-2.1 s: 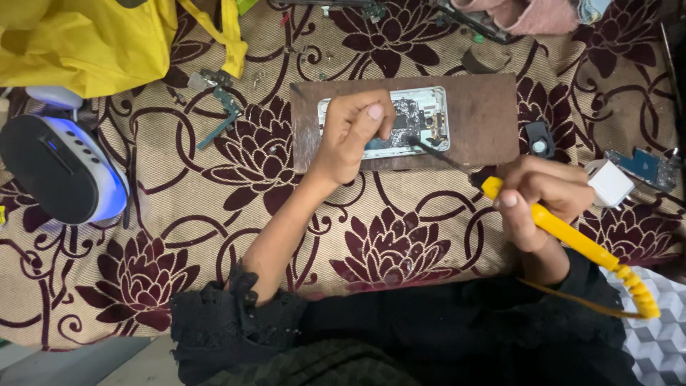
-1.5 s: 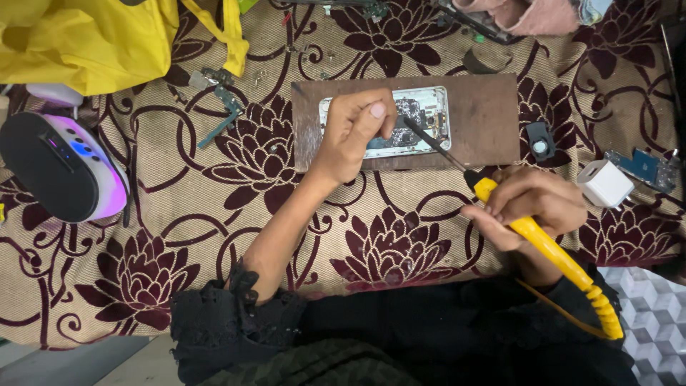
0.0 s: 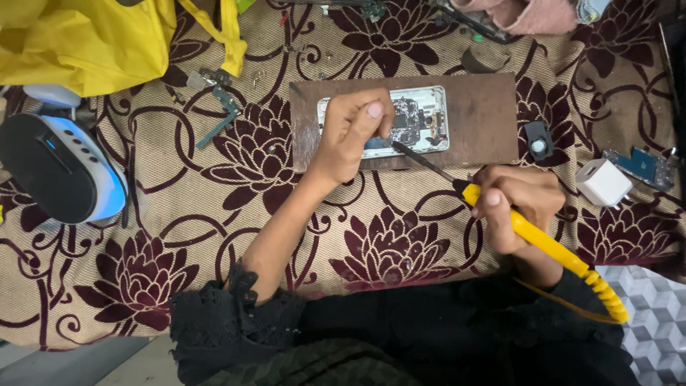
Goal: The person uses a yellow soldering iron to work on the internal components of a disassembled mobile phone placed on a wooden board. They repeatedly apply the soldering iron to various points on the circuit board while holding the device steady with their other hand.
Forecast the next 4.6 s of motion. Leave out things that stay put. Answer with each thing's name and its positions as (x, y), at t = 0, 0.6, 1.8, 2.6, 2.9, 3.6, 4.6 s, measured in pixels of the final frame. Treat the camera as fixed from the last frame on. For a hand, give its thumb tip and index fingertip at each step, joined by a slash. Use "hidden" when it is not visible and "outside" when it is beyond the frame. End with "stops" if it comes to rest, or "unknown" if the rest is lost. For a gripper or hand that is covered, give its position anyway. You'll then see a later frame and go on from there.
yellow soldering iron: (518, 222) (542, 226) (535, 224) (535, 225) (529, 224) (547, 228) (556, 219)
right hand: (494, 184)/(489, 211) (528, 189)/(523, 213) (511, 185)/(509, 209) (507, 189)/(507, 212) (502, 191)/(501, 215) (525, 190)/(516, 211) (536, 185)/(528, 208)

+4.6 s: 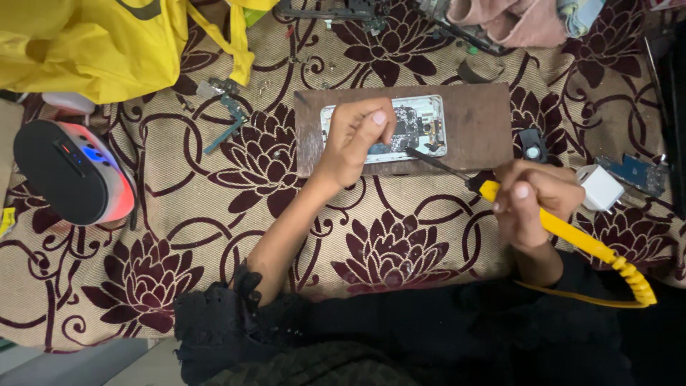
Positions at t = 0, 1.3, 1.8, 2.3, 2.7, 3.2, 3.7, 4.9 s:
yellow soldering iron: (543, 219) (530, 218) (543, 216) (527, 217) (546, 218) (532, 218) (527, 219) (519, 220)
right hand: (523, 186)/(518, 210) (508, 181)/(504, 210) (526, 180)/(518, 203) (506, 176)/(500, 207) (533, 182)/(521, 204) (519, 185)/(507, 204) (506, 185)/(501, 206) (498, 183)/(496, 206)

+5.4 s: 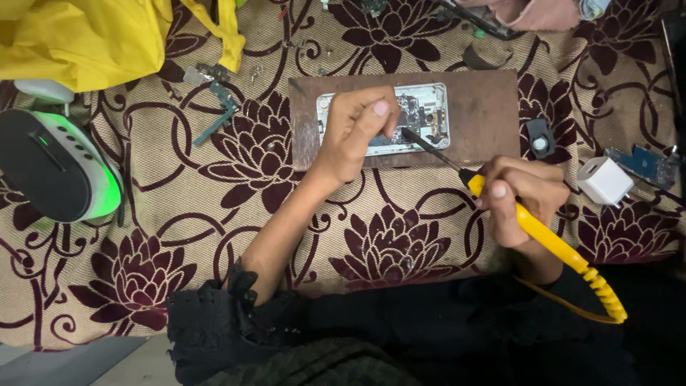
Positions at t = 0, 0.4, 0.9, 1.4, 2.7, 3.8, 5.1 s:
yellow soldering iron: (522, 216) (536, 222) (524, 216) (521, 219) (528, 219) (540, 223) (526, 219)
left hand: (381, 108)/(386, 134) (381, 106)/(387, 131) (382, 108)/(388, 136) (382, 108)/(386, 136) (325, 89)/(344, 127) (344, 98)/(358, 130) (353, 99)/(368, 132)
right hand: (498, 178)/(491, 202) (521, 188)/(509, 208) (504, 180)/(501, 205) (500, 183)/(504, 207) (505, 177)/(504, 203) (533, 189)/(520, 208) (505, 176)/(497, 204)

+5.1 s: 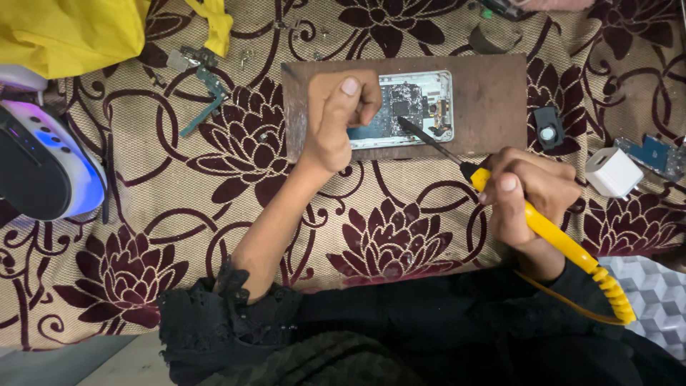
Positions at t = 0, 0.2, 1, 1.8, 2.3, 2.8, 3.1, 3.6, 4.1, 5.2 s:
left hand: (349, 85)/(365, 120) (350, 82)/(366, 120) (346, 85)/(364, 120) (358, 93)/(370, 127) (349, 81)/(364, 117) (350, 84)/(365, 117) (347, 82)/(364, 115) (357, 91)/(367, 125) (361, 93)/(370, 128) (356, 87)/(370, 122)
right hand: (510, 169)/(500, 197) (508, 169)/(496, 198) (526, 177)/(516, 196) (513, 162)/(496, 185) (506, 161)/(492, 184) (507, 162)/(494, 187) (504, 160)/(496, 185) (497, 163)/(494, 186) (500, 166)/(498, 192) (512, 159)/(499, 184)

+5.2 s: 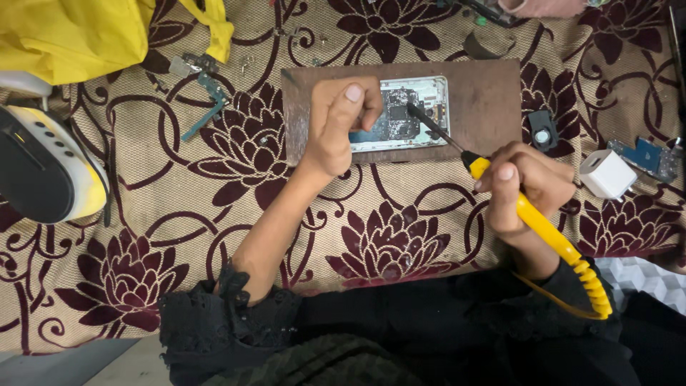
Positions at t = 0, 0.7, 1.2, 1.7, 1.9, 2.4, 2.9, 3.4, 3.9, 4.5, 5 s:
yellow soldering iron: (523, 207) (519, 208) (517, 207) (517, 207) (517, 205) (518, 201) (519, 204) (523, 206) (513, 195) (508, 196) (518, 193)
left hand: (353, 93)/(368, 126) (354, 93)/(366, 128) (358, 91)/(370, 126) (356, 95)/(370, 129) (359, 94)/(369, 129) (361, 96)/(369, 127) (350, 111)/(364, 136) (320, 86)/(343, 123) (343, 90)/(359, 126) stops
right hand: (507, 160)/(495, 185) (502, 163)/(499, 188) (501, 162)/(498, 185) (498, 163)/(499, 185) (496, 163)/(498, 185) (498, 160)/(498, 186) (499, 161)/(502, 186) (507, 165)/(503, 190) (493, 155)/(497, 180) (486, 158)/(490, 182) (498, 148)/(493, 176)

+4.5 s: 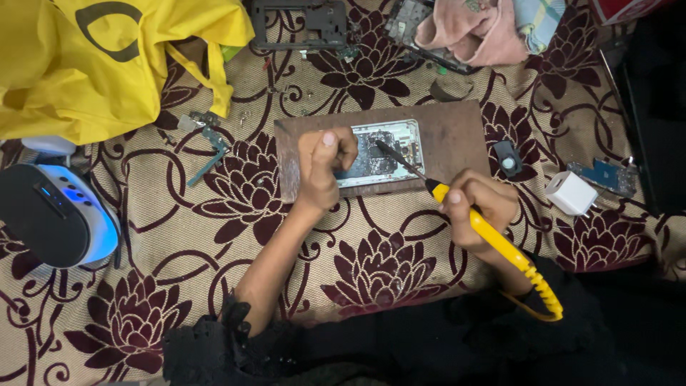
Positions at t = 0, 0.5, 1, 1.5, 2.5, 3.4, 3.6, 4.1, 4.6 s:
yellow soldering iron: (476, 221) (484, 217) (487, 214) (486, 213) (491, 211) (485, 214) (495, 213) (486, 213) (486, 214)
right hand: (452, 189)/(460, 210) (461, 180)/(462, 204) (466, 175)/(467, 202) (464, 174)/(462, 199) (470, 174)/(465, 197) (463, 180)/(468, 204) (478, 176)/(475, 200) (463, 176)/(460, 199) (464, 180)/(469, 203)

